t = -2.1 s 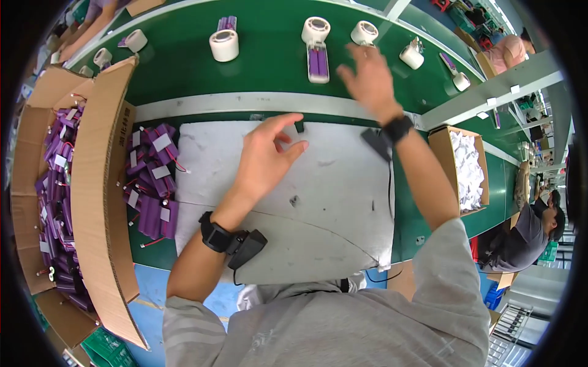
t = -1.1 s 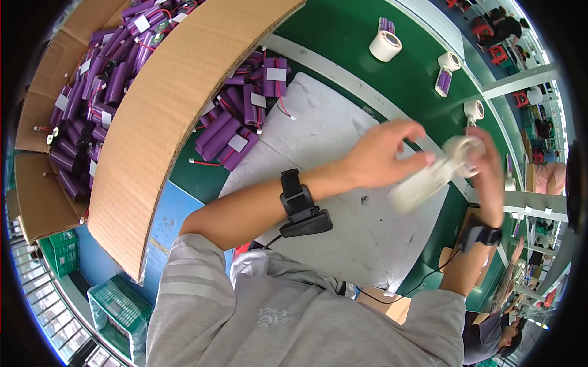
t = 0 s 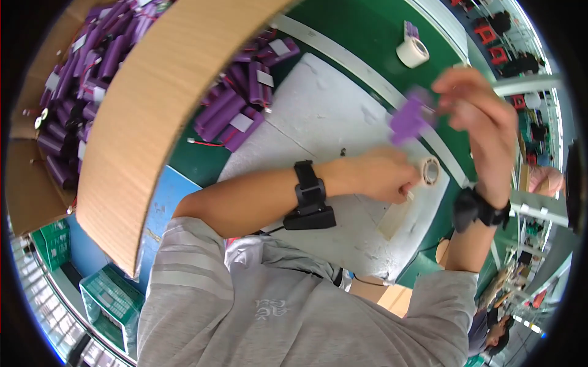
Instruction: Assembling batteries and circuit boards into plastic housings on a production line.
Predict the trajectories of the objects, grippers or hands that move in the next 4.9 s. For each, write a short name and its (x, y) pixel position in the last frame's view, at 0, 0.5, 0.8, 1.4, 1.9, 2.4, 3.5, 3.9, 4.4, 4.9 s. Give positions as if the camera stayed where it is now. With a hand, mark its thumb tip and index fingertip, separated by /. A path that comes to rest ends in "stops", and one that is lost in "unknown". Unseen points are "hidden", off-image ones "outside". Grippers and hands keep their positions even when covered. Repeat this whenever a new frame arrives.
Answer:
purple battery pack with wires: (411, 117) (434, 213) (417, 217) (412, 219) (406, 213) (419, 216) (426, 216) (422, 213) stops
small green circuit board: hidden (392, 189) (387, 191) (387, 190) (394, 183) (397, 183) (397, 181) (400, 182) (403, 182) (405, 182)
left hand: (399, 197)/(399, 190) (388, 205)/(393, 192) (383, 204)/(389, 190) (388, 201)/(394, 193) (384, 183)/(396, 187) (392, 193)/(401, 189) (402, 196)/(401, 193) (401, 194)/(402, 191) (397, 193)/(408, 185) (399, 194)/(410, 184)
right hand: (464, 97)/(450, 112) (419, 197)/(424, 203) (397, 207)/(406, 198) (389, 210)/(395, 206) (391, 201)/(396, 197) (400, 203)/(409, 200) (409, 201)/(409, 198) (405, 198)/(407, 193) (399, 201)/(401, 195) (400, 199)/(402, 197)

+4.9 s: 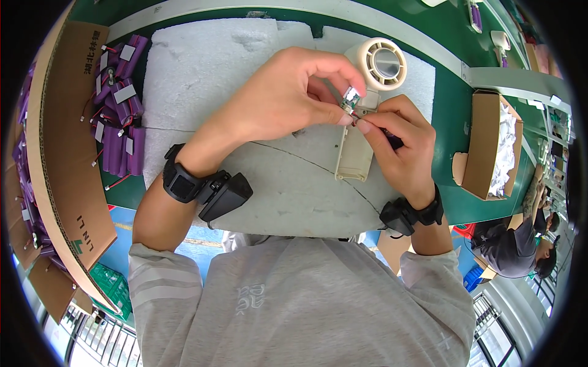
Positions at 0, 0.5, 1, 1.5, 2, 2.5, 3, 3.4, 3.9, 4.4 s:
cream handheld fan housing: (367, 105) (366, 104) (366, 104) (367, 106) (368, 107) (369, 106) (369, 105) (368, 103) (368, 103) (359, 88)
small green circuit board: (350, 100) (367, 105) (371, 108) (374, 109) (368, 119) (370, 116) (369, 115) (368, 112) (368, 117) (361, 97)
left hand: (347, 121)/(361, 99) (346, 116)/(371, 95) (343, 113)/(361, 99) (344, 112)/(361, 100) (345, 124)/(366, 106) (347, 122)/(368, 103) (346, 116)/(368, 101) (343, 111)/(368, 98) (342, 112)/(379, 106) (331, 94)/(369, 87)
right hand: (361, 125)/(363, 120) (363, 117)/(379, 94) (361, 117)/(376, 94) (364, 116)/(377, 92) (375, 127)/(380, 114) (378, 124)/(379, 109) (377, 123)/(380, 106) (377, 118)/(377, 102) (372, 127)/(381, 107) (391, 154)/(389, 94)

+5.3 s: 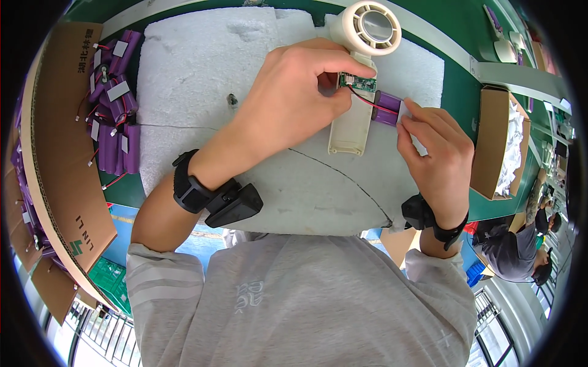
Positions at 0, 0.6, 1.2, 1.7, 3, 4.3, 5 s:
purple battery pack with wires: (397, 112) (398, 113) (395, 112) (403, 115) (381, 150) (352, 124) (357, 123)
left hand: (344, 91)/(367, 73) (340, 87)/(372, 73) (337, 92)/(371, 77) (341, 91)/(371, 74) (345, 102)/(371, 79) (348, 109)/(373, 78) (346, 117)/(370, 82)
right hand: (404, 126)/(409, 118) (409, 125)/(413, 120) (401, 126)/(406, 120) (514, 128)/(522, 118) (381, 186)/(380, 109) (345, 155)/(357, 116) (352, 153)/(360, 104)

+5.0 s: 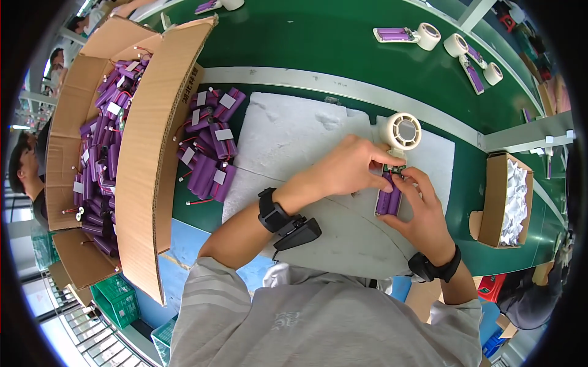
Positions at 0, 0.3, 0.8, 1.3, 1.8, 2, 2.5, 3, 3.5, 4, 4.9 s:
cream handheld fan housing: (395, 162) (424, 112) (460, 75) stops
purple battery pack with wires: (390, 195) (419, 137) (458, 89) stops
purple battery pack with wires: (222, 140) (222, 140) (222, 140) (375, 151) (364, 148) (381, 164) (388, 165) (390, 168) (392, 165) (393, 165) (394, 171)
white adhesive backing paper: (223, 134) (223, 134) (223, 134) (298, 143) (366, 156) hidden hidden hidden hidden hidden hidden
left hand: (383, 189)/(400, 163) (393, 165)/(402, 137) (377, 181)/(380, 167) (392, 155)/(395, 143) (377, 119)/(387, 140) (389, 138)/(392, 152) (397, 164)/(397, 160) (400, 173)/(399, 165) (397, 163)/(401, 160) (399, 162)/(402, 159) (407, 187)/(405, 158)
right hand: (385, 216)/(393, 179) (418, 159)/(429, 127) (250, 168)/(225, 153) (369, 134)/(376, 139) (412, 151)/(404, 154) (385, 182)/(384, 186) (379, 189)/(377, 188) (380, 192)/(377, 190) (385, 189)/(381, 191) (384, 190)/(381, 194) (385, 193)/(382, 192)

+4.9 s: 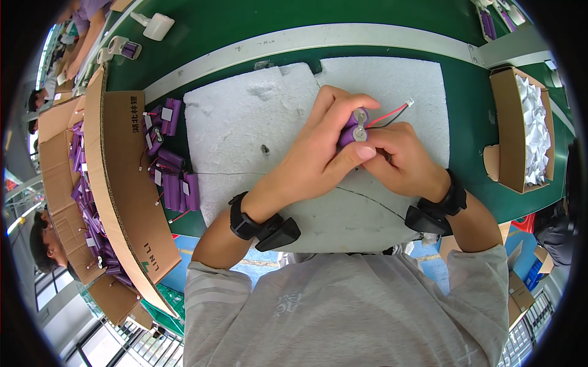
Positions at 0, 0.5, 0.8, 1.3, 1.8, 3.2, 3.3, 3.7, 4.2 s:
purple battery pack with wires: (355, 129) (313, 111) (310, 99) (377, 110) (374, 104) (403, 138) (402, 140) (395, 148) (409, 143)
cream handheld fan housing: (154, 25) (154, 25) (154, 25) (154, 25) (172, 3) (376, 113) (369, 114) (364, 122) (366, 124)
small green circuit board: hidden hidden hidden hidden hidden (360, 126) (360, 124) (358, 139) (352, 131)
left hand: (374, 149)/(372, 104) (313, 95)/(341, 85) (322, 104)/(318, 71) (258, 21)/(229, 5) (208, 2)/outside (357, 133)/(365, 119) (358, 134)/(366, 121) (349, 140)/(364, 131) (353, 148)/(365, 136)
right hand: (360, 154)/(358, 154) (406, 122)/(407, 117) (384, 110)/(394, 71) (356, 138)/(357, 102) (354, 120)/(356, 105) (375, 131)/(384, 126) (377, 135)/(383, 130) (376, 148)/(377, 140) (375, 152)/(384, 130)

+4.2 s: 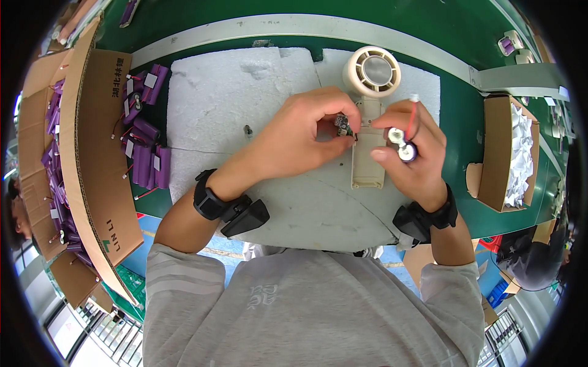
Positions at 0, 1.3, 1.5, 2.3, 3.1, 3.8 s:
cream handheld fan housing: (370, 115) (359, 117) stops
small green circuit board: (343, 125) (338, 115) (339, 116) (348, 118) (356, 114) (358, 114)
left hand: (340, 143)/(355, 132) (354, 124)/(351, 119) (358, 127)/(353, 121) (347, 137)/(365, 110) (345, 134)/(358, 109) (343, 131)/(361, 108)
right hand: (365, 149)/(378, 129) (370, 131)/(367, 118) (368, 137)/(368, 124) (367, 140)/(365, 129) stops

